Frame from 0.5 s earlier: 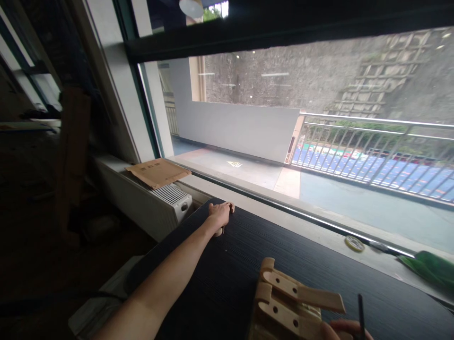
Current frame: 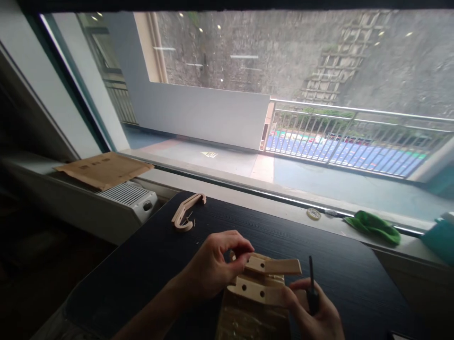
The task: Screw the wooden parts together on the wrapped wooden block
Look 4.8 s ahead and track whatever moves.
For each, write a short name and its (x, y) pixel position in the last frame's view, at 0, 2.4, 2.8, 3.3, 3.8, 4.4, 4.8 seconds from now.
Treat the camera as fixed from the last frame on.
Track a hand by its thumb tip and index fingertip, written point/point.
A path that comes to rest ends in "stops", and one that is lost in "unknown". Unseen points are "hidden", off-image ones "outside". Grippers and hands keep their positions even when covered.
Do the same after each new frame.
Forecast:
black screwdriver: hidden (305, 315) (295, 306) (289, 303) (273, 287) stops
wrapped wooden block with attached wooden parts: (255, 302) (267, 322) stops
left hand: (250, 256)/(256, 258) (270, 295)/(269, 303) (269, 293)/(268, 300) (270, 293)/(267, 299) (269, 293)/(272, 297) stops

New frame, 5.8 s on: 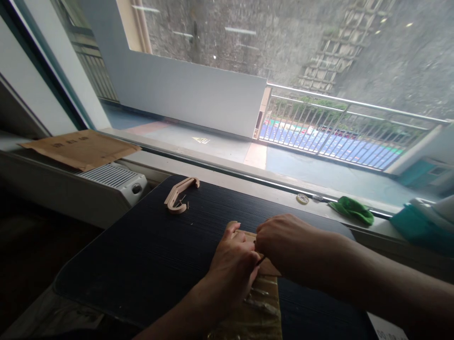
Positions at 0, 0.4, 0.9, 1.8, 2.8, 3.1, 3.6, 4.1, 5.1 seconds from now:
right hand: (279, 255)/(274, 269) (276, 263)/(272, 267) (272, 255)/(273, 268) (277, 261)/(272, 266) (269, 255)/(273, 270) (272, 267)/(270, 269) (274, 261)/(274, 265) (273, 257)/(274, 270) (277, 264)/(272, 269)

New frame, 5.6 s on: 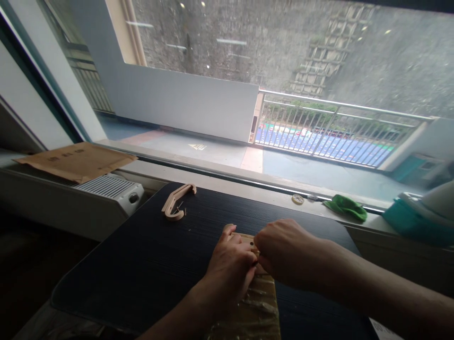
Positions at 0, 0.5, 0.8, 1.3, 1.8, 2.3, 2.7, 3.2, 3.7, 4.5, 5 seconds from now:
right hand: (267, 258)/(270, 266) (266, 255)/(270, 262) (266, 260)/(267, 267) (268, 261)/(269, 265) (265, 253)/(267, 263) (268, 249)/(268, 261) (270, 259)/(271, 263) (269, 249)/(269, 259) (273, 253)/(274, 256) (267, 255)/(268, 260) (265, 254)/(266, 263)

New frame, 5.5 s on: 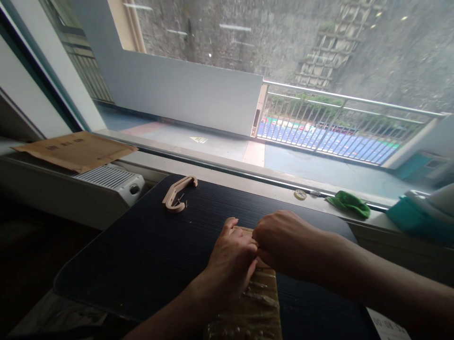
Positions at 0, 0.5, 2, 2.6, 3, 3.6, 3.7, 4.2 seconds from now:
black screwdriver: (257, 252) (258, 249) (262, 246) (263, 246) (265, 249) (256, 236) (257, 233) (257, 230)
wrapped wooden block with attached wooden parts: (255, 286) (256, 285) (256, 286) (255, 288) (250, 296) (253, 267) (253, 268) (248, 274)
left hand: (256, 257)/(261, 257) (256, 257)/(261, 257) (258, 258)/(258, 263) (257, 259)/(257, 261) (256, 263)/(259, 260) (248, 263)/(250, 261) (248, 261)/(251, 258) (248, 253)/(250, 254)
right hand: (266, 250)/(269, 256) (269, 248)/(269, 255) (276, 245)/(277, 253) (269, 238)/(271, 250) (271, 240)/(273, 251) (273, 234)/(277, 245) (270, 231)/(274, 242) (263, 219)/(266, 230)

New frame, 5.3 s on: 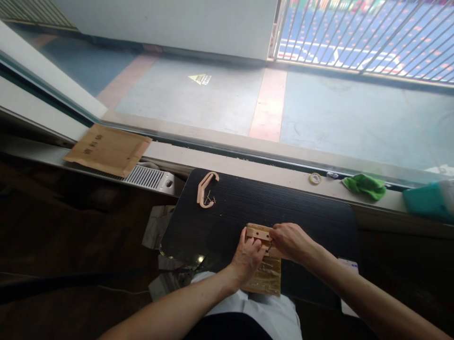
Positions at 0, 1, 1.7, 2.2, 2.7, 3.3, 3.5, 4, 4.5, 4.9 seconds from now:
left hand: (263, 250)/(267, 246) (263, 250)/(267, 248) (266, 248)/(269, 247) (266, 250)/(268, 251) (266, 251)/(268, 252) (263, 258)/(265, 258) (264, 257)/(266, 259) (264, 257)/(266, 258) (263, 256)/(267, 258) (262, 252)/(264, 253)
right hand: (277, 237)/(277, 241) (276, 237)/(276, 242) (275, 236)/(276, 239) (278, 241)/(279, 244) (279, 244)/(279, 244) (272, 247)/(274, 248) stops

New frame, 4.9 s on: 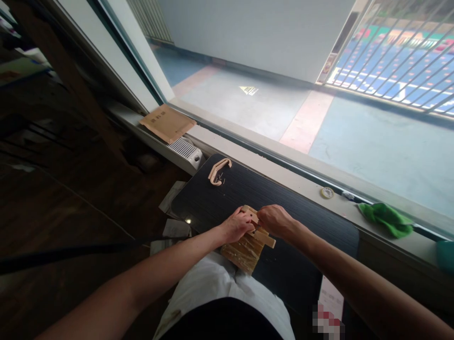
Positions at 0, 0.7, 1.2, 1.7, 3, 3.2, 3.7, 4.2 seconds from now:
black screwdriver: (258, 224) (259, 225) (259, 225) (259, 223) (259, 224) (266, 208) stops
wrapped wooden block with attached wooden parts: (246, 243) (246, 246) (246, 245) (245, 243) (250, 244) (259, 227) stops
left hand: (249, 229)/(252, 233) (248, 231)/(251, 234) (249, 231)/(251, 235) (250, 230)/(251, 234) (252, 228)/(255, 230) (260, 216)/(261, 218) (253, 210)/(253, 214) (254, 210)/(254, 213)
right hand: (260, 221)/(263, 224) (261, 222)/(264, 225) (261, 222)/(263, 224) (262, 220)/(263, 222) (263, 218)/(264, 223) (270, 205)/(272, 210) stops

